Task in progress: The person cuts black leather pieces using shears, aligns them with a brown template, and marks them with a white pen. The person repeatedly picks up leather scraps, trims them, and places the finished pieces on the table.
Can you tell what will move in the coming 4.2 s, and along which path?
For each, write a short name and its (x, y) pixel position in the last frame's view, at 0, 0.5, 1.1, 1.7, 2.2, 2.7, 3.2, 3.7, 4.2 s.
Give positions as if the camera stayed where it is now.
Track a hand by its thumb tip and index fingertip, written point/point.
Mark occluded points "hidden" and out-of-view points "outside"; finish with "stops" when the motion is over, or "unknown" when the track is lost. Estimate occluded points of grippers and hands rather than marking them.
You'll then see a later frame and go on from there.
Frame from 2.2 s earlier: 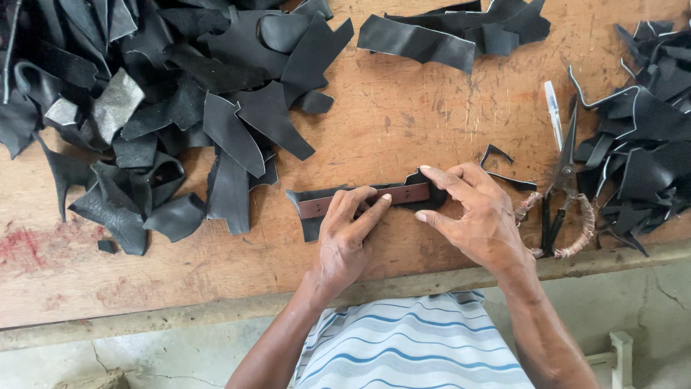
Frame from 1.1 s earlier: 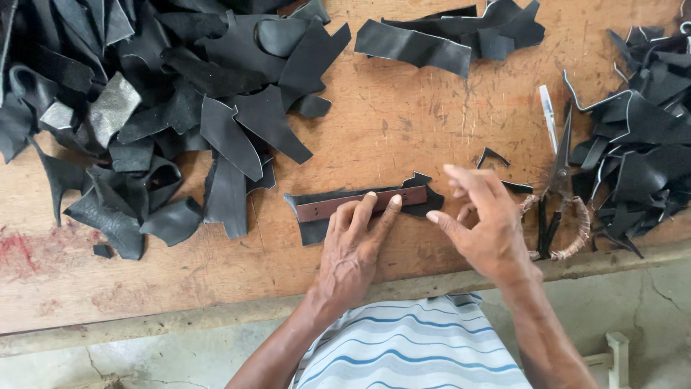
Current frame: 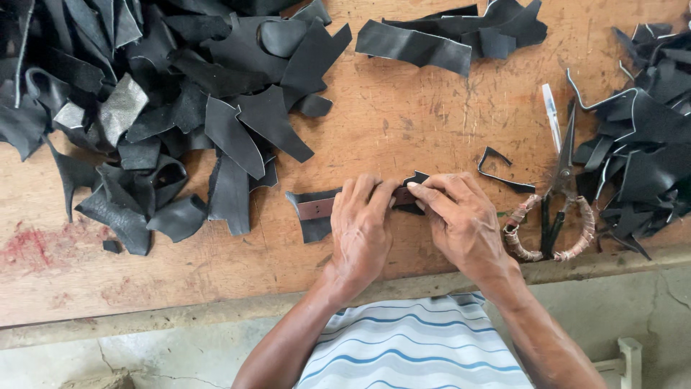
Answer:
long black leather strip: (342, 209) (343, 208) (346, 205) (354, 201) (351, 204) (346, 207) (342, 206) (335, 211) (335, 210)
left hand: (386, 204)/(396, 182) (379, 236)/(389, 194) (389, 245)/(386, 205) (383, 253)/(383, 219) (383, 251)/(383, 216) (392, 247)/(390, 205) (390, 247)/(391, 203) (430, 239)/(445, 202) (563, 268)/(602, 207)
right hand: (425, 205)/(412, 184) (415, 210)/(406, 182) (409, 209)/(403, 189) (302, 217)/(288, 207) (350, 222)/(337, 210) (426, 217)/(426, 207) (426, 219)/(428, 208) (478, 241)/(486, 226) (665, 191)/outside

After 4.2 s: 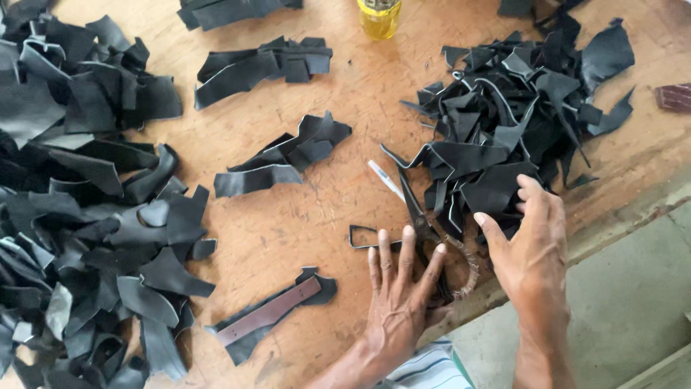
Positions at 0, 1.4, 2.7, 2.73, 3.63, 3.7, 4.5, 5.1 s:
angular black leather piece: hidden (417, 186) (379, 249) (380, 249) (394, 221) (390, 222) (367, 276) (360, 280)
left hand: (449, 312)/(442, 250) (422, 208)/(418, 188) (374, 248)/(373, 230) (373, 249)/(372, 229) (354, 235)/(358, 216) (352, 238)/(355, 219) (279, 308)/(272, 293) (290, 302)/(276, 282)
right hand: (481, 219)/(519, 178) (561, 152)/(582, 133) (390, 246)/(390, 232) (388, 249)/(387, 236) (401, 228)/(404, 210) (401, 228)/(401, 212) (375, 274)/(377, 253) (369, 275)/(369, 254)

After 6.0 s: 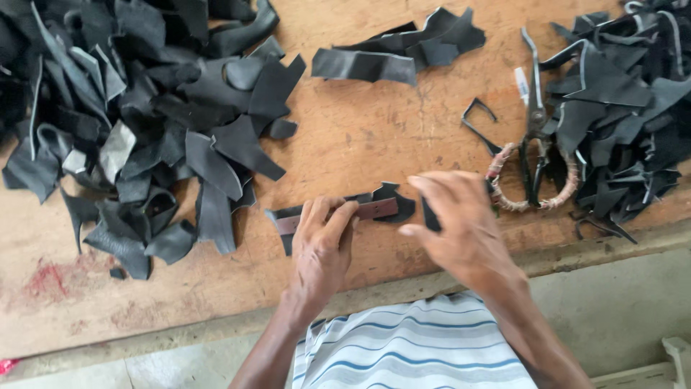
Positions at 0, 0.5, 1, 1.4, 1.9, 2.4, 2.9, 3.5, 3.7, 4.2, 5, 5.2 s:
brown strip template: (337, 216) (344, 210) (345, 214) (347, 215) (347, 215) (346, 216) (332, 227) (331, 229) (304, 231) stops
angular black leather piece: (445, 205) (452, 187) (424, 219) (420, 222) (421, 225) (425, 214) (438, 209) stops
heap of small black leather trimmings: (626, 113) (626, 113) (626, 113) (626, 113) (626, 113) (626, 113) (626, 113) (626, 113) (626, 113) (628, 95) (594, 104) (591, 105)
left hand: (352, 220)/(355, 203) (348, 227)/(344, 197) (346, 234)/(345, 199) (342, 223)/(348, 209) (332, 236)/(357, 210) (338, 230)/(358, 203) (355, 224)/(372, 200) (370, 206)/(377, 184) (424, 193)/(428, 148) (640, 135)/outside (555, 136)/(609, 104) (565, 137)/(616, 103)
right hand: (404, 232)/(411, 178) (441, 198)/(452, 147) (411, 255)/(410, 202) (406, 231)/(410, 194) (407, 226)/(404, 213) (424, 205)/(418, 183) (450, 189)/(445, 173) (459, 177)/(454, 160) (489, 163)/(489, 144) outside outside outside/(690, 87)

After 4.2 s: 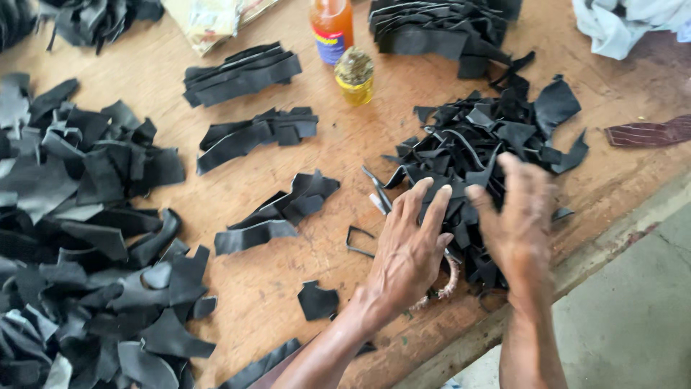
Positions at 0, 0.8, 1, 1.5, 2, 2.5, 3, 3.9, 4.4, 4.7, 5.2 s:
heap of small black leather trimmings: (475, 173) (462, 182) (461, 183) (463, 184) (457, 185) (452, 190) (447, 200) (449, 209) (468, 168) (456, 158) (457, 152)
shears with wrapped handles: (416, 254) (416, 254) (416, 254) (416, 254) (416, 254) (416, 254) (416, 254) (416, 254) (416, 254) (406, 243) (397, 262)
left hand: (449, 239)/(447, 186) (410, 244)/(429, 214) (413, 247)/(431, 214) (449, 227)/(437, 214) (435, 140)/(444, 112) (432, 189)/(427, 162) (448, 200)/(463, 175) (409, 244)/(427, 216) (458, 137)/(436, 97) (442, 254)/(434, 208) (419, 264)/(413, 237)
right hand: (464, 188)/(494, 158) (489, 174)/(493, 161) (484, 185)/(483, 178) (552, 170)/(569, 141) (530, 175)/(524, 166) (476, 215)/(477, 201) (472, 201)/(475, 183) (497, 245)/(518, 189) (520, 179)/(525, 160) (466, 232)/(469, 200) (460, 216)/(477, 183)

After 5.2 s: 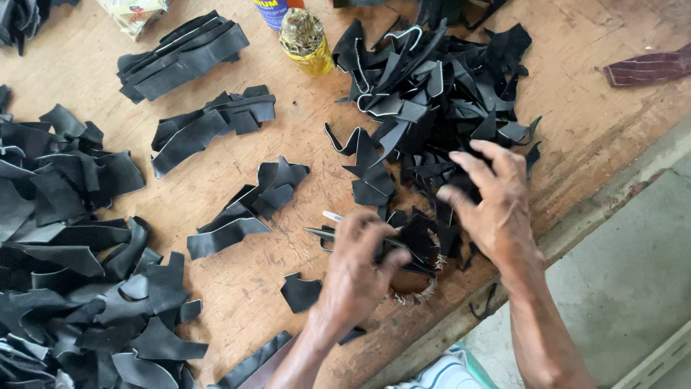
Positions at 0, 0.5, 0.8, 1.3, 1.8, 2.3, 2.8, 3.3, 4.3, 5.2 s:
long black leather strip: (252, 365) (252, 365) (252, 365) (252, 365) outside outside outside outside outside outside
small rectangular black leather piece: hidden (387, 208) (390, 222) (350, 296) (312, 334) (277, 353) (261, 365) (241, 383) (241, 383) (262, 361)
heap of small black leather trimmings: (437, 113) (453, 124) stops
left hand: (396, 252)/(387, 224) (373, 207)/(375, 196) (378, 223)/(382, 211) (260, 320)/(256, 311) (262, 371)/(253, 361) (226, 378)/(225, 366) (246, 373)/(251, 355) (250, 357)/(227, 343) (233, 386)/(211, 367) outside/(251, 370)
right hand: (439, 193)/(454, 154) (452, 187)/(462, 164) (400, 220)/(396, 206) (363, 281)/(362, 273) (328, 319)/(319, 297) (300, 329)/(290, 321) (283, 339)/(272, 330) (333, 348)/(318, 298) (324, 304)/(318, 286) (299, 358)/(265, 331)

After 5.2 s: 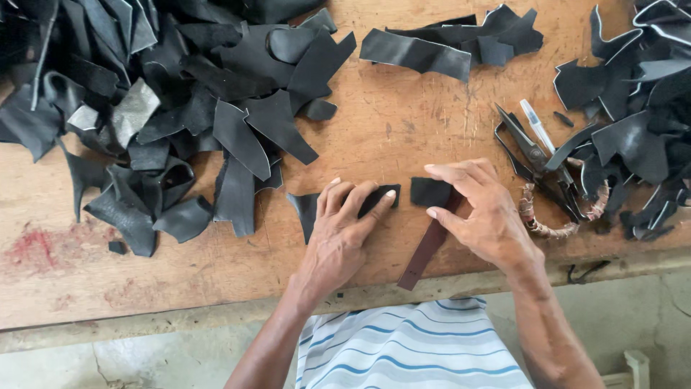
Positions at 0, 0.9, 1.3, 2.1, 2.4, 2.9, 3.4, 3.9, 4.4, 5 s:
brown strip template: (430, 241) (428, 240) (443, 254) (358, 201) (357, 202) (354, 202) (350, 204) (354, 202) stops
long black leather strip: (343, 206) (343, 208) (343, 211) (329, 208) (329, 209) (330, 209) (327, 209) (328, 208) (331, 205) (335, 207)
small rectangular black leather piece: (430, 192) (420, 198) (421, 200) (410, 196) (412, 201) (413, 200) (410, 198) (418, 197) stops
left hand: (357, 233)/(388, 198) (376, 246)/(401, 201) (373, 243)/(388, 206) (374, 256)/(357, 215) (370, 256)/(353, 219) (372, 254)/(355, 218) (367, 256)/(353, 222) (363, 246)/(354, 209) (359, 221)/(355, 199) (381, 209)/(378, 185)
right hand: (434, 216)/(428, 170) (432, 241)/(427, 214) (459, 256)/(456, 246) (392, 213)/(388, 184) (408, 206)/(404, 184) (402, 210)/(400, 186) (399, 208)/(393, 183) (412, 222)/(417, 179) (411, 216)/(420, 166) (411, 219)/(414, 176)

